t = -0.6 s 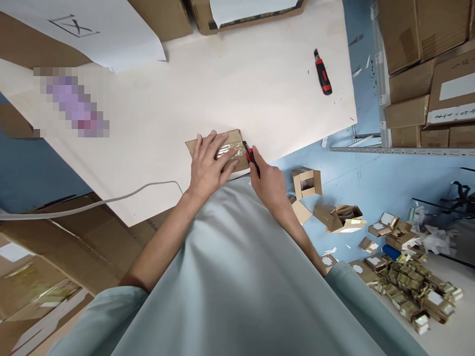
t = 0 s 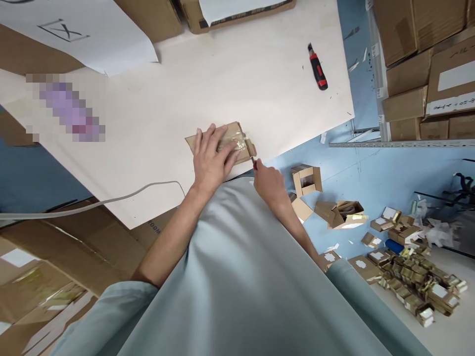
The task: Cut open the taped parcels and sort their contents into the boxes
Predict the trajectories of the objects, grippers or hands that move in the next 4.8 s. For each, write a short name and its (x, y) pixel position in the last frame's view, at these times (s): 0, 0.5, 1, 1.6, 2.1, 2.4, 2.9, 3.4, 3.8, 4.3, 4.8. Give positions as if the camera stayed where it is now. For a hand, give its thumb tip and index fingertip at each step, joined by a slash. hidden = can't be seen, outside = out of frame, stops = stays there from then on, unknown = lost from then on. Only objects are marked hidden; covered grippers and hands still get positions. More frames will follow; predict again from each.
small taped cardboard box: (221, 146) (194, 156) (207, 152) (213, 147) (215, 147) (222, 152) (222, 153) (205, 155) (199, 155) stops
red and black utility knife: (255, 164) (236, 152) (211, 162) (150, 183) (178, 170) (216, 163) (240, 158) (205, 160) (226, 153) (234, 145) (232, 144)
left hand: (242, 153)/(238, 139) (184, 174)/(178, 153) (187, 167)/(179, 162) (191, 162)/(188, 160) (192, 163)/(188, 160) (198, 163)/(195, 159) (195, 164)/(192, 159) (177, 171)/(176, 168) (192, 166)/(176, 149) (227, 143)/(223, 129) (222, 141)/(223, 126)
right hand: (258, 172)/(258, 160) (244, 146)/(244, 152) (241, 142)/(244, 147) (207, 158)/(206, 152) (227, 150)/(231, 150) (255, 149)/(258, 146) (269, 150)/(271, 146) (240, 151)/(234, 146) (248, 155)/(244, 151) (240, 155)/(238, 143) (239, 152)/(237, 140)

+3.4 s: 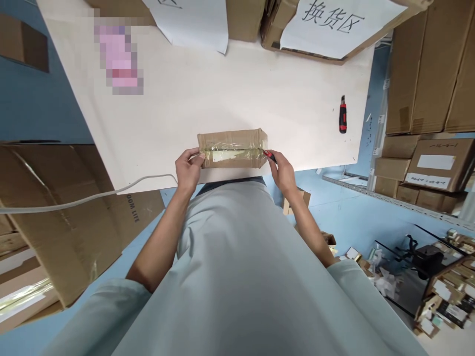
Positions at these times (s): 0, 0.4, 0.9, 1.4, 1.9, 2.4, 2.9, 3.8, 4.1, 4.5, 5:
red and black utility knife: (272, 157) (285, 158) (293, 154) (292, 153) (293, 153) (290, 154) (286, 160) (286, 168) stops
left hand: (203, 155)/(201, 151) (224, 156)/(218, 136) (261, 147)/(260, 134) (260, 144)/(262, 132) (259, 144)/(262, 132) (256, 144)/(260, 131) (256, 149)/(263, 136) (207, 154)/(192, 128) (212, 160)/(197, 143) (211, 158)/(204, 146) (222, 163)/(226, 166)
right hand: (270, 158)/(263, 151) (274, 163)/(269, 159) (268, 161)/(267, 150) (268, 158)/(267, 147) (269, 158)/(267, 149) (267, 165)/(266, 153) (266, 171)/(263, 165) (267, 149)/(269, 134) (253, 149)/(247, 134) (253, 134)/(254, 133) (255, 134)/(256, 135)

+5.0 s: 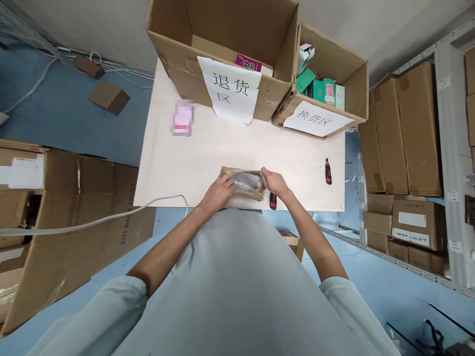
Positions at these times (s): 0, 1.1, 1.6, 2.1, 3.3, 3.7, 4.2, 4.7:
small taped cardboard box: (243, 184) (241, 181) (240, 181) (245, 185) (246, 193) (244, 187) (244, 169) (229, 136)
blue and white book: hidden hidden (242, 181) (242, 181) (246, 190) (271, 180) (303, 184) (303, 189)
translucent plastic wrap: (247, 182) (247, 182) (247, 182) (247, 182) (243, 187) (278, 175) (320, 181) (317, 183)
left hand: (233, 190)/(235, 194) (230, 181)/(232, 179) (217, 174)/(223, 167) (222, 184)/(231, 164) (229, 178)/(236, 172) (224, 175)/(229, 163) (228, 165)/(222, 152) (230, 170)/(224, 163)
right hand: (261, 173)/(261, 174) (250, 189)/(253, 189) (262, 195)/(258, 190) (252, 191)/(252, 177) (243, 193)/(239, 193) (275, 188)/(273, 188) (310, 180)/(306, 185) (307, 189)/(312, 188)

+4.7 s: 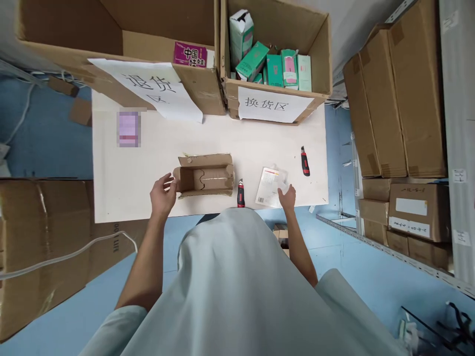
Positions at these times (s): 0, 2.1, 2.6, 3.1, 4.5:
blue and white book: (271, 188) (257, 184) (246, 181) hidden (220, 188)
translucent plastic wrap: (275, 184) (280, 179) (263, 173) (266, 176) (142, 133)
left hand: (175, 180)/(171, 173) (255, 190)/(249, 183) (250, 190)/(246, 178) unknown
right hand: (278, 186)/(288, 184) (266, 183)/(269, 181) (255, 174)/(249, 182) (260, 184)/(262, 176) (161, 140)/(162, 139)

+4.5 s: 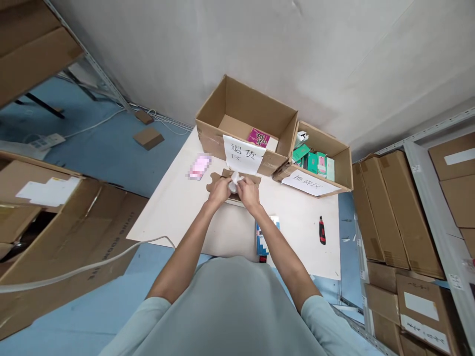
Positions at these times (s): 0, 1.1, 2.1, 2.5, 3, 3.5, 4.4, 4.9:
blue and white book: (266, 235) (273, 234) (332, 205) (337, 205) (331, 223) (310, 208) (317, 211) (297, 220)
left hand: (228, 188)/(235, 181) (277, 238)/(266, 241) (333, 220)/(322, 209) (343, 240)/(339, 229) (341, 237)/(325, 229) (316, 231)/(317, 229) (333, 230)/(318, 216) (319, 228)/(307, 228)
right hand: (237, 186)/(235, 185) (280, 241)/(279, 242) (339, 223)/(334, 213) (344, 220)/(333, 215) (373, 242)/(349, 225) (321, 228)/(313, 217) (364, 238)/(345, 226) (345, 236)/(338, 229)

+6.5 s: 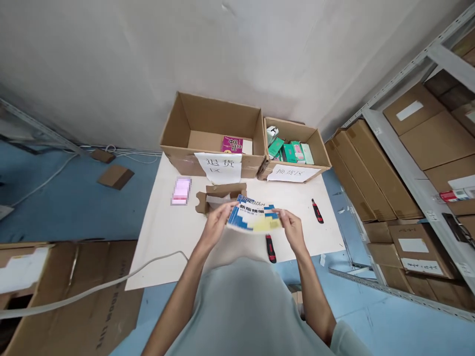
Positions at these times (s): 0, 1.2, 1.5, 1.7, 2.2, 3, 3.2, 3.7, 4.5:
small taped cardboard box: (221, 199) (231, 199) (267, 202) (299, 219) (350, 297) (324, 319) (324, 319) hidden hidden
blue and white book: (254, 216) (237, 146) (237, 146) (237, 146) hidden hidden hidden hidden hidden
translucent plastic wrap: (219, 201) (230, 202) (269, 206) (307, 227) (372, 311) hidden hidden hidden hidden
left hand: (231, 205)/(238, 205) (211, 197)/(215, 203) unknown
right hand: (279, 211)/(270, 213) (246, 204)/(247, 201) (292, 225)/(288, 216) (330, 251)/(321, 239) outside/(384, 348) (328, 278)/(318, 274) (306, 267)/(297, 263) (182, 298)/(187, 287) outside

